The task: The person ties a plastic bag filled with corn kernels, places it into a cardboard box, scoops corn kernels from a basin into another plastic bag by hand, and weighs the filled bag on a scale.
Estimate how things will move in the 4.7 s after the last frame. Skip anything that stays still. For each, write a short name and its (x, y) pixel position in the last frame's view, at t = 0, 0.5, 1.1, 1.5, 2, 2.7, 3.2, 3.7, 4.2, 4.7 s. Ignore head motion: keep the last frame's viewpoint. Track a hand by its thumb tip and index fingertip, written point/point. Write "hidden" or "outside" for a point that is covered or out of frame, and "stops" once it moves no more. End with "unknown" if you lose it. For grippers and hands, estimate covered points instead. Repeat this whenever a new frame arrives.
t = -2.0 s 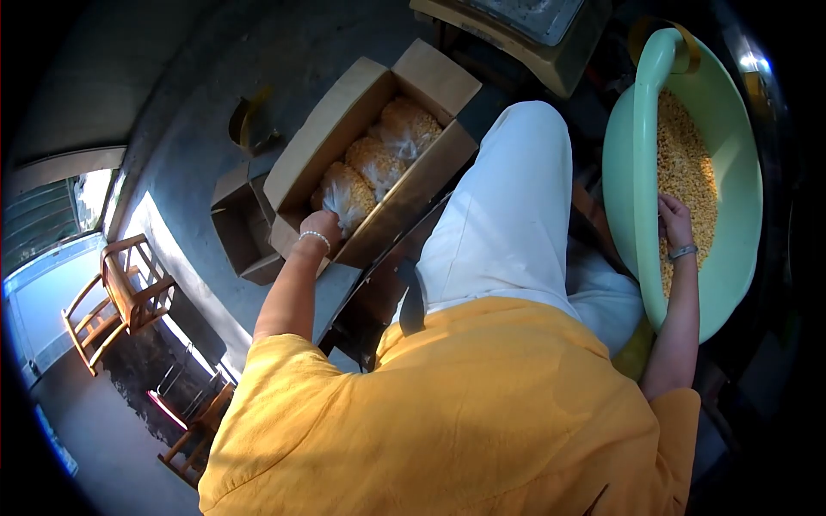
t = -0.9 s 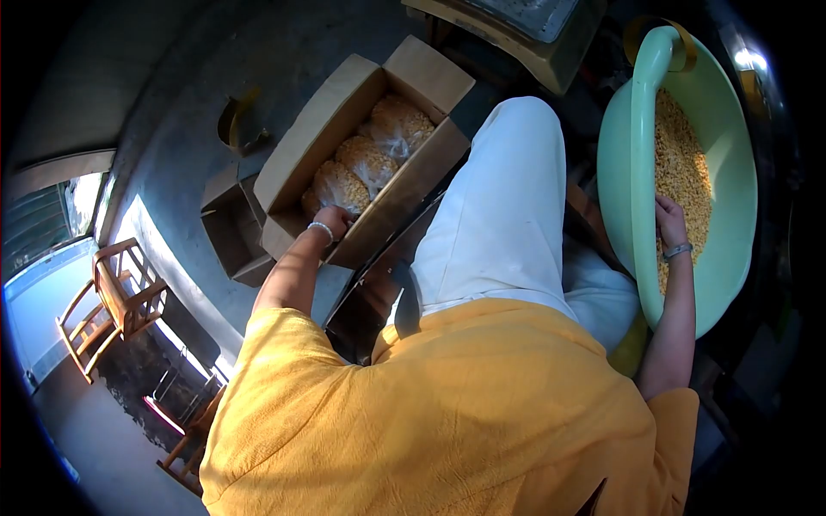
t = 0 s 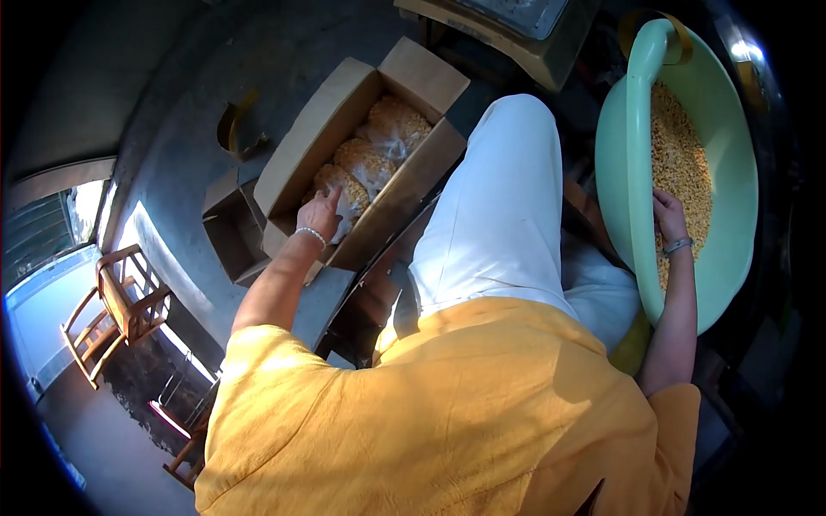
tied plastic bag of corn kernels: (341, 191) (339, 194) (338, 195) (338, 195) (340, 193) (422, 253) (422, 253) hidden hidden hidden
left hand: (333, 217)/(337, 193) (344, 228)/(342, 227) (327, 209)/(325, 210) (331, 233)/(327, 229) (339, 227)/(333, 228) (683, 240)/(687, 236) (669, 251)/(662, 225) (665, 242)/(658, 216) (669, 244)/(664, 222) (669, 243)/(662, 223)

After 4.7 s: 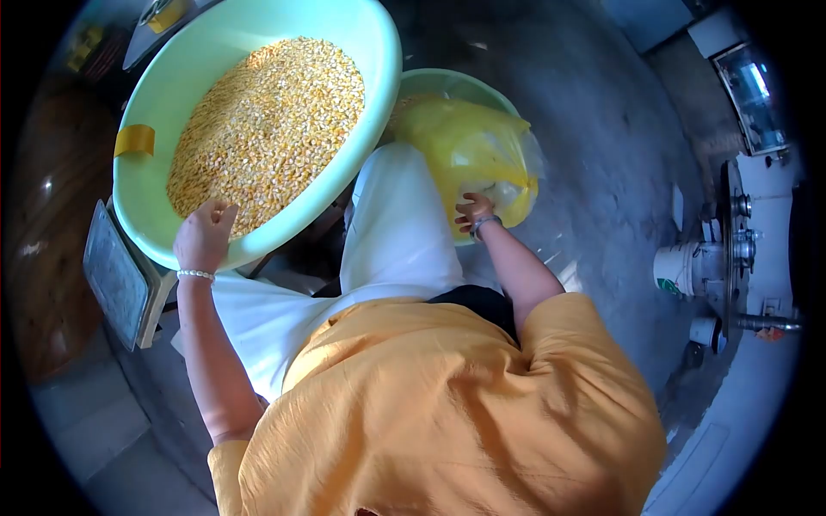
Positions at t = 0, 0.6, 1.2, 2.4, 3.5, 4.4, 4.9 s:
open clear plastic bag: hidden (482, 202) (468, 160) (182, 147) (197, 156) (208, 150) (196, 138)
left hand: (232, 209)/(224, 213) (230, 210)/(222, 212) (229, 210)/(220, 214) (153, 143)/(163, 136) (162, 137)/(167, 137) (172, 141)/(176, 138) (154, 158)/(156, 158)
right hand: (462, 208)/(463, 197) (504, 189)/(501, 185) (502, 72)/(499, 81) (175, 130)/(177, 128) (177, 138)/(184, 136) (179, 139)/(177, 135) (216, 100)/(208, 105)

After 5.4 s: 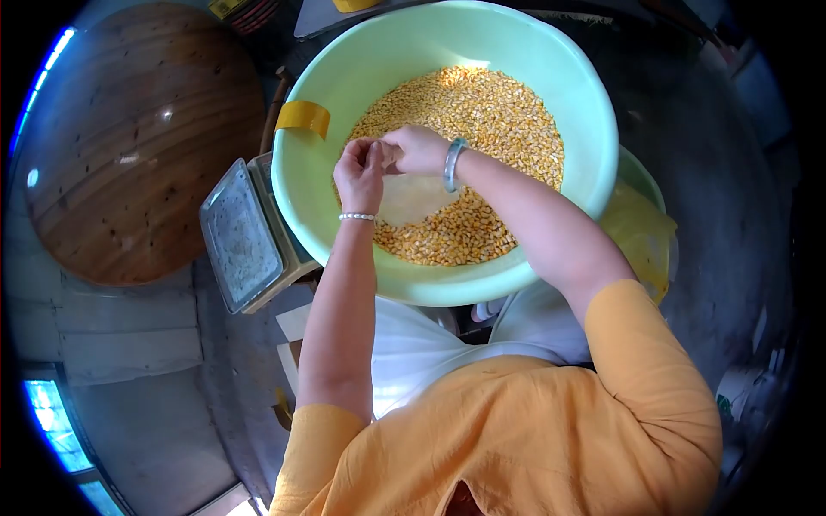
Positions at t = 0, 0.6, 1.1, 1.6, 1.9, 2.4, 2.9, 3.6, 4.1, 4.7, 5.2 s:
open clear plastic bag: (410, 191) (416, 159) (422, 154) (423, 161) (421, 157) (412, 180) (409, 170) (411, 194) (412, 194) (402, 195) (408, 182)
left hand: (379, 143)/(376, 144) (379, 165)/(361, 151) (382, 172)/(379, 166) (387, 172)/(375, 159) (375, 173)/(373, 171) (365, 178)/(365, 177) (416, 186)/(416, 180) (406, 204)/(389, 180) (391, 193)/(386, 176) (352, 194)/(350, 196) (365, 180)/(355, 196)
right hand: (389, 167)/(384, 151) (431, 99)/(426, 101) (439, 95)/(434, 96) (429, 100)/(422, 101) (441, 84)/(424, 72) (435, 186)/(434, 181) (435, 192)/(433, 192) (423, 179)/(411, 177) (407, 154)/(397, 160) (396, 145)/(383, 145) (446, 151)/(455, 147)

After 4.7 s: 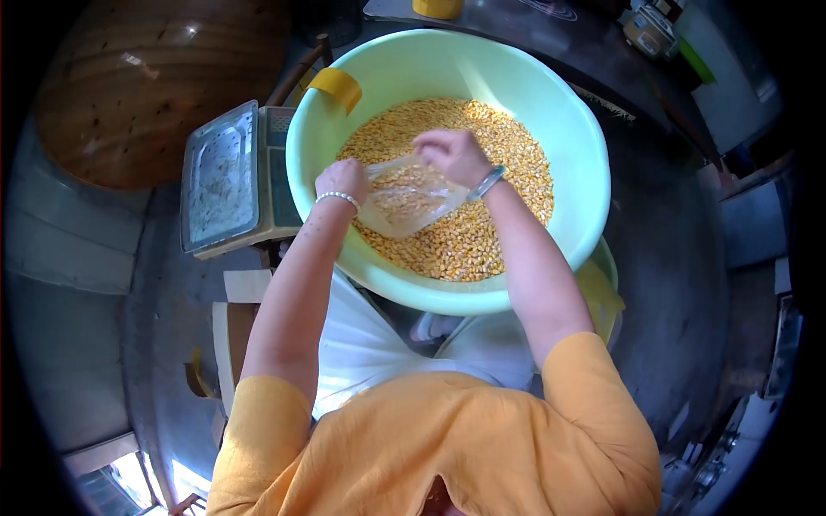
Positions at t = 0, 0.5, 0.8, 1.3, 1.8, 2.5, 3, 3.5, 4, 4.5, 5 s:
left hand: (359, 177)/(356, 179) (378, 169)/(361, 181) (376, 170)/(359, 180) (361, 180)/(357, 181) (360, 175)/(360, 177) (365, 182)/(359, 180) (358, 183)/(355, 177) (375, 180)/(359, 175) (360, 184)/(357, 180) stops
right hand: (426, 149)/(414, 145) (453, 173)/(461, 173) (449, 184)/(460, 184) (467, 179)/(475, 180) (404, 166)/(409, 179) (406, 150)/(398, 134) (450, 143)/(442, 136) (446, 184)/(462, 184) (456, 182)/(463, 191) (405, 154)/(407, 166) (378, 177)/(379, 176)

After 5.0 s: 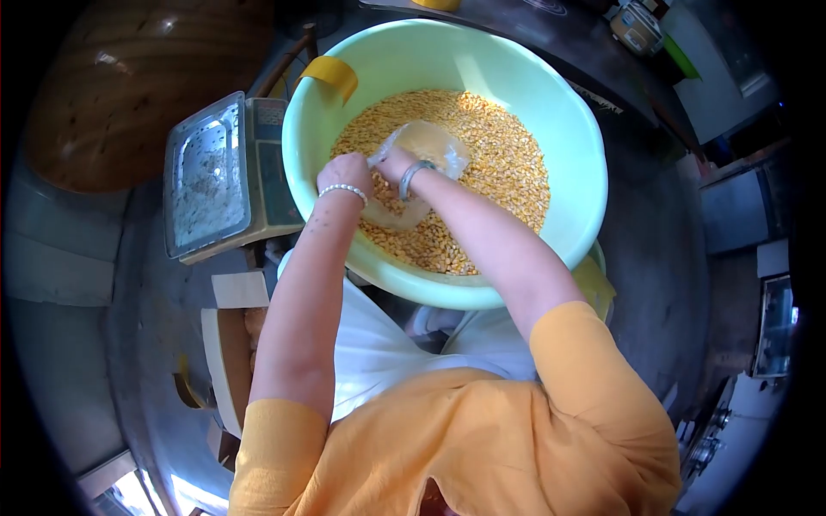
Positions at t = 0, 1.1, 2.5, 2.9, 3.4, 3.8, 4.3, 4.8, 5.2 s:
right hand: (378, 170)/(377, 170) (451, 180)/(454, 173) (465, 118)/(460, 130) (398, 152)/(400, 165) (416, 155)/(414, 153) (429, 138)/(419, 120) (457, 178)/(458, 171) (439, 179)/(448, 181) (463, 154)/(466, 164)

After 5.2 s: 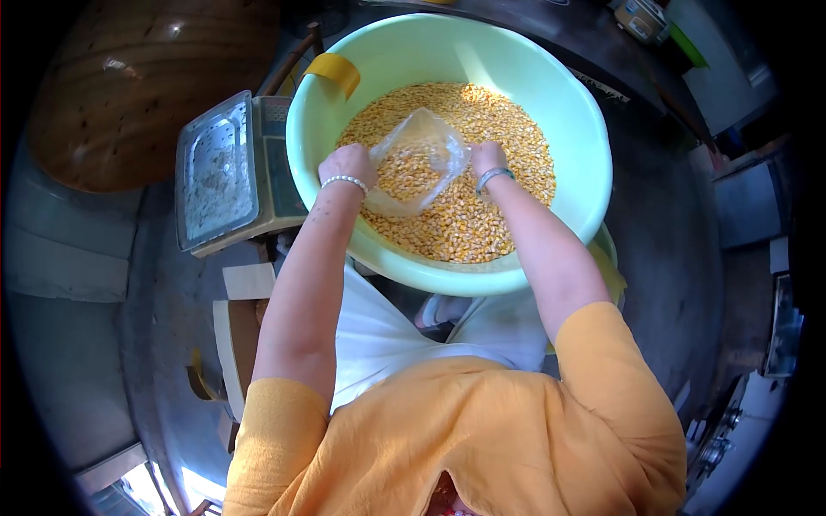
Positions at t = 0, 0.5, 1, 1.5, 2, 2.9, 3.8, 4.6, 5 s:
left hand: (365, 166)/(359, 166) (364, 170)/(360, 167) (362, 172)/(358, 167) (364, 168)/(360, 167) (377, 143)/(362, 162) (379, 160)/(363, 164) (366, 161)/(365, 164) stops
right hand: (466, 144)/(470, 154) (377, 161)/(377, 166) (379, 160)/(378, 163) (436, 186)/(436, 188) (470, 168)/(469, 161) (450, 174)/(456, 177) (423, 136)/(426, 146) (418, 207)/(411, 205) (481, 156)/(483, 147)

